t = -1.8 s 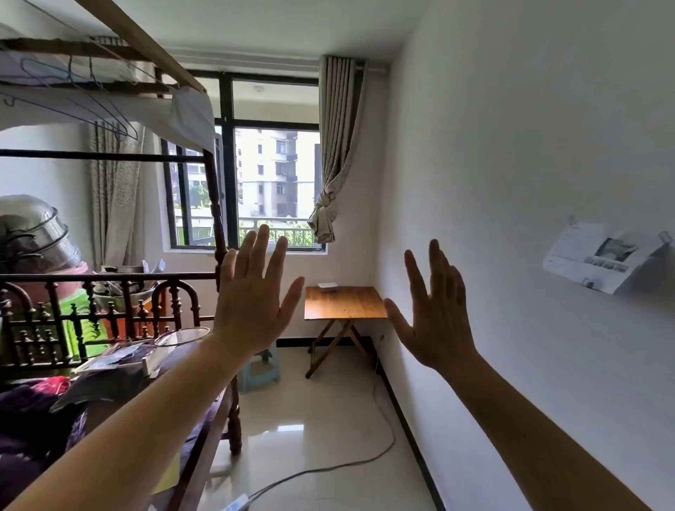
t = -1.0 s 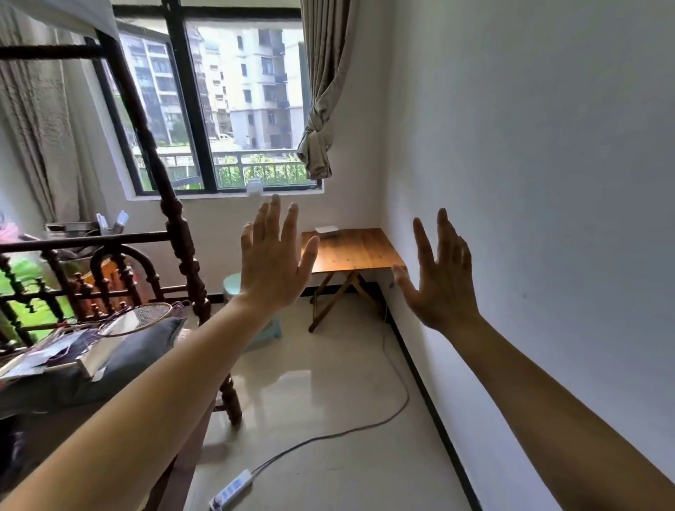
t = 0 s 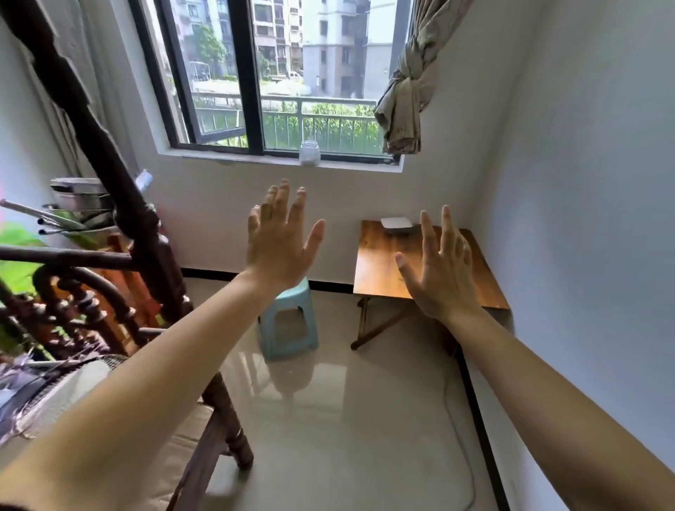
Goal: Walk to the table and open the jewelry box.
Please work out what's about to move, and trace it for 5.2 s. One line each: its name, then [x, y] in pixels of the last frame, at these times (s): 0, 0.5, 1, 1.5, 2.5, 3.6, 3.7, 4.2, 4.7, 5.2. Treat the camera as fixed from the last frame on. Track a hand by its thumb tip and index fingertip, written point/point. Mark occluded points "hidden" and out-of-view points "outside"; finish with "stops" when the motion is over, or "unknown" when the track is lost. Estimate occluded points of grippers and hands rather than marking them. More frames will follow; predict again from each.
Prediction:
clear jewelry box with white lid: [397, 224] [397, 224] [397, 224] [397, 224] [397, 224] [394, 227] [391, 229] [380, 238] stops
left hand: [319, 222]/[299, 191] [330, 177]/[319, 162] [328, 157]/[323, 147] [370, 174]/[371, 169] [406, 207]/[408, 207] [389, 219]/[391, 220] [388, 220]/[391, 221] [382, 229]/[386, 231] [370, 242]/[384, 232] [373, 235]/[384, 233]
right hand: [398, 255]/[424, 212] [381, 195]/[395, 173] [363, 173]/[373, 154] [404, 193]/[423, 183] [430, 215]/[448, 214] [404, 230]/[413, 232] [400, 233]/[410, 235] [386, 244]/[397, 249] stops

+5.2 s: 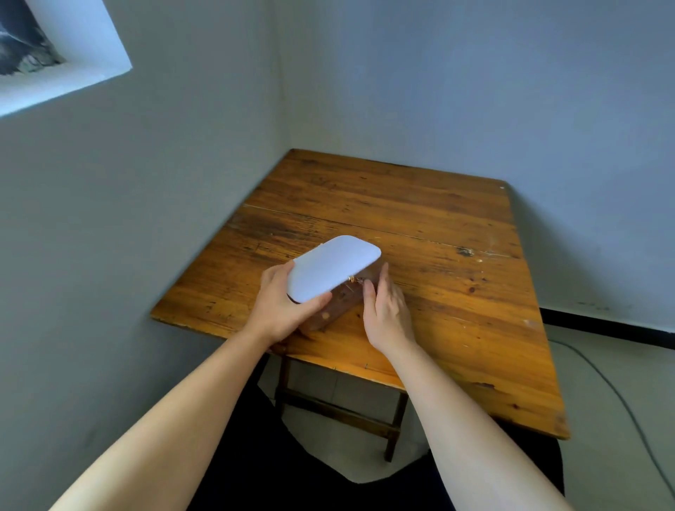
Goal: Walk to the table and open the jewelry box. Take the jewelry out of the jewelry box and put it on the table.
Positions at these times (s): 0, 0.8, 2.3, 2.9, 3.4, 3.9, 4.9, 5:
clear jewelry box with white lid: [335, 279] [315, 272] [293, 251] stops
silver chain necklace: hidden [309, 266] [291, 245] [356, 168] [387, 277] stops
silver chain necklace: hidden [331, 252] [310, 216] [409, 178] [441, 253] [427, 264] [362, 219] [362, 219]
left hand: [328, 295]/[303, 264] [257, 241]/[257, 247] [286, 228]/[291, 230] [347, 150]/[353, 147] [384, 259]/[389, 257] [355, 259]/[363, 255] [283, 289]/[292, 280] [281, 291]/[291, 284]
right hand: [368, 281]/[386, 263] [348, 270]/[368, 251] [319, 217]/[317, 218] [418, 181]/[415, 178] [441, 257]/[436, 259] [433, 261]/[425, 261] [314, 278]/[295, 272] [313, 277]/[297, 276]

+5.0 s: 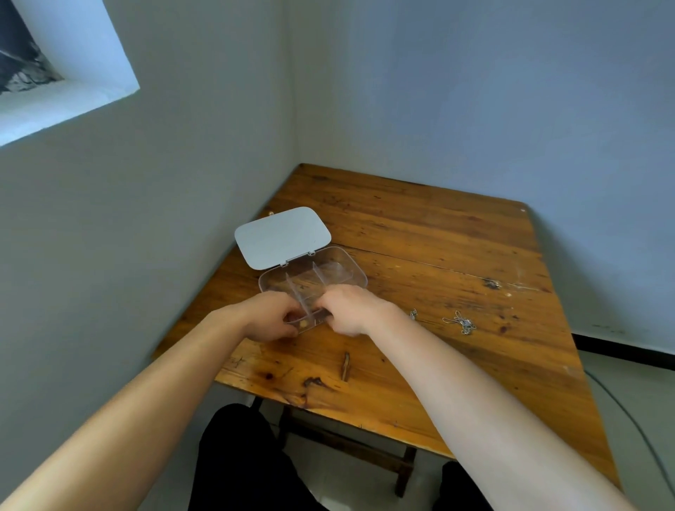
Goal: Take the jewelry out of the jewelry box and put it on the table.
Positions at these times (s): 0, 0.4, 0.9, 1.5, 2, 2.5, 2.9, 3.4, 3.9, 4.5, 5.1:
gold necklace with red pendant: hidden hidden [295, 321] [294, 313] [313, 255] [428, 286] [414, 358] [419, 372] stops
short silver chain: hidden hidden [322, 311] [321, 287] [381, 242] [513, 305] [497, 372] hidden hidden hidden hidden
thin silver pendant necklace: [346, 294] [346, 294] [346, 294] [346, 294] [346, 294] [346, 294] [346, 294] [346, 294] [344, 297] [342, 301] [363, 283]
left hand: [298, 331]/[307, 322] [299, 332]/[304, 324] [299, 335]/[299, 323] [297, 316]/[287, 309] [317, 228]/[306, 226] [449, 293]/[437, 286] [431, 362]/[428, 355] [338, 297]/[334, 286] [308, 298]/[303, 289] stops
right hand: [332, 316]/[313, 312] [327, 318]/[317, 313] [317, 323]/[320, 311] [315, 284]/[319, 283] [389, 198]/[390, 204] [508, 272]/[507, 277] [490, 352]/[487, 351] [434, 319]/[423, 313] [358, 305]/[347, 301] [342, 315]/[345, 309] [366, 271]/[364, 263]

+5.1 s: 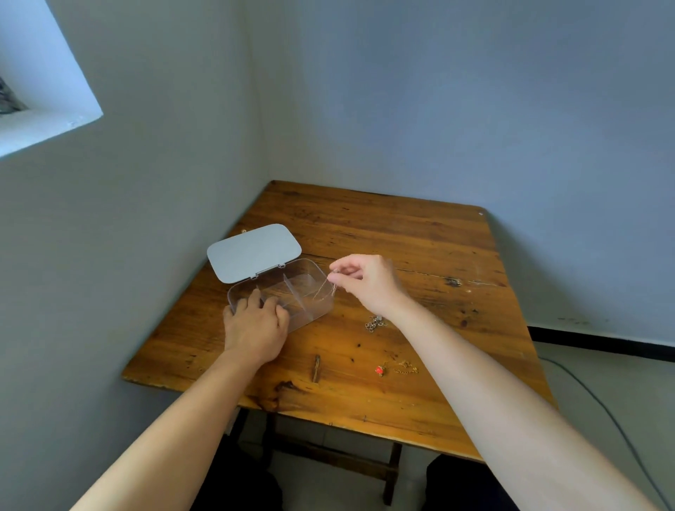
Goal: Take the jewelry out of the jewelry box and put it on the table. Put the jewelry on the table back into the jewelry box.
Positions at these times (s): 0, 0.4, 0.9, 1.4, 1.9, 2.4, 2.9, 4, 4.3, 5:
silver chain necklace: [376, 323] [376, 323] [376, 323] [376, 323] [376, 323] [376, 315] [367, 330] [276, 263] [275, 273] [273, 283]
silver chain necklace: [428, 320] [428, 320] [428, 320] [428, 320] [428, 320] [425, 319] [424, 318] [323, 234] [300, 275] [302, 283]
thin silver pendant necklace: [329, 287] [429, 289] [439, 296] [439, 296] [441, 291] stops
left hand: [278, 304]/[275, 301] [354, 294]/[350, 280] [383, 314]/[377, 299] [379, 311]/[373, 308] [377, 337]/[371, 318] [380, 337]/[379, 316] [365, 331]/[369, 323] [268, 249]/[268, 242] [266, 265]/[269, 257] [291, 268]/[293, 259]
right hand: [331, 275]/[329, 268] [441, 253]/[437, 244] [447, 267]/[444, 260] [452, 295]/[445, 280] [452, 346]/[459, 331] [422, 323]/[428, 313] [429, 302]/[426, 305] [335, 212]/[330, 212] [305, 250]/[302, 252] [335, 250]/[329, 248]

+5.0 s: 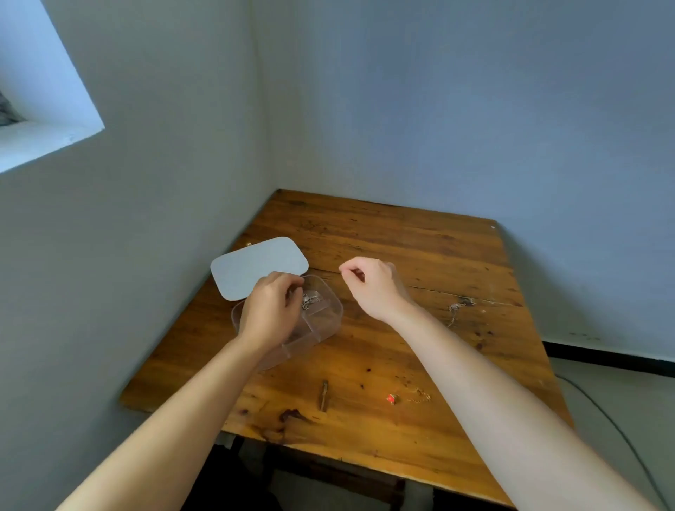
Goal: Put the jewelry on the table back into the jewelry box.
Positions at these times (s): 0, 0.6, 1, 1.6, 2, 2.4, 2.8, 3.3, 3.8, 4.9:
gold necklace with red pendant: [404, 396] [404, 396] [425, 394] hidden hidden hidden hidden hidden hidden [295, 337]
short silver chain: [473, 386] [473, 386] [469, 386] [490, 401] [485, 397] [475, 391] [419, 341] [319, 297] [324, 322] [324, 322]
left hand: [299, 287]/[301, 277] [420, 394]/[393, 381] [431, 399]/[427, 392] [417, 384]/[417, 384] [395, 375]/[397, 372] [307, 296]/[307, 289] [295, 327]/[303, 324] [289, 325]/[292, 329] [290, 323]/[292, 328] [387, 308]/[389, 298]
right hand: [346, 269]/[339, 266] [473, 376]/[480, 363] [464, 389]/[458, 365] [468, 397]/[468, 397] [466, 401]/[468, 394] [458, 394]/[459, 387] [403, 346]/[404, 339] [318, 298]/[314, 293] [333, 293]/[325, 293] [451, 305]/[451, 305]

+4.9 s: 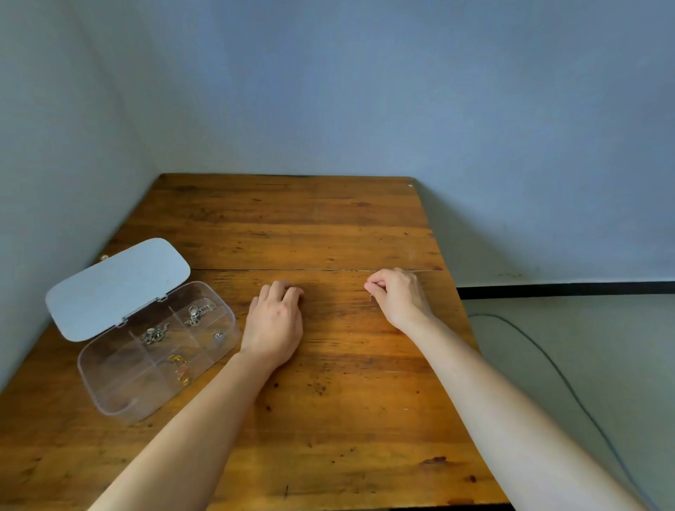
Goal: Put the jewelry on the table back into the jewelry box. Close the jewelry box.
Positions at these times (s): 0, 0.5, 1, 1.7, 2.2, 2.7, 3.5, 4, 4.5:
clear jewelry box with white lid: [156, 348] [156, 348] [156, 348] [156, 348] [156, 348] [166, 346] [156, 348] [164, 345] [102, 317]
thin silver pendant necklace: [371, 295] [355, 261] [355, 267] [355, 256] stops
left hand: [294, 303]/[297, 290] [290, 307]/[295, 295] [292, 306]/[295, 295] [291, 305]/[295, 294] [265, 311]/[277, 293] [79, 329]/[52, 316] [49, 327]/[56, 317] [118, 414]/[114, 372] [133, 350]/[111, 315]
right hand: [367, 284]/[369, 283] [354, 201]/[354, 198] [362, 235]/[361, 234] [367, 258]/[369, 257] [350, 273]/[350, 263] [196, 367]/[220, 309] [221, 348]/[236, 302] [226, 346]/[250, 303] [226, 356]/[230, 331]

